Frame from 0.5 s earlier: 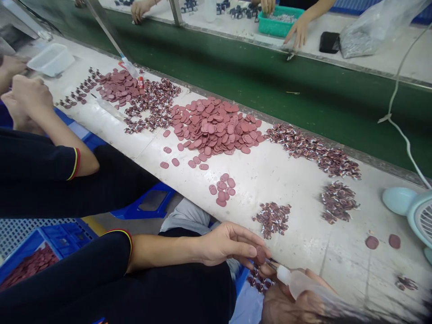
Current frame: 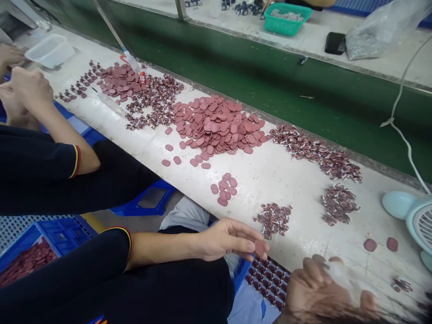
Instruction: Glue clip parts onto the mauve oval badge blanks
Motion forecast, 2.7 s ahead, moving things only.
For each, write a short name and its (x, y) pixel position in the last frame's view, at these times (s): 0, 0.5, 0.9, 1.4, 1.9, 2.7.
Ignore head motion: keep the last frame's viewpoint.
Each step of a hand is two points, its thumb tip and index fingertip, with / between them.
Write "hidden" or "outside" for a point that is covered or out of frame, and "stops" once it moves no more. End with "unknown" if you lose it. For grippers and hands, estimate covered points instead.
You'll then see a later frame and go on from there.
mauve oval badge blank: (260, 248) (239, 218) (240, 224) (241, 224) (237, 218) (236, 220)
translucent needle-tip glue bottle: (350, 282) (333, 260) stops
small pile of mauve metal clips: (274, 219) (274, 219) (274, 219) (272, 204) (277, 199) (274, 202)
left hand: (256, 250)/(262, 243) (237, 219)/(240, 213) (239, 223)/(242, 218) (240, 223)/(242, 218) (235, 217)/(236, 212) (235, 220)/(236, 215)
right hand: (353, 286)/(324, 246) (283, 243)/(282, 239) (260, 235)/(272, 244) (250, 207)/(273, 193) (242, 218)/(265, 199) (264, 222)/(271, 223)

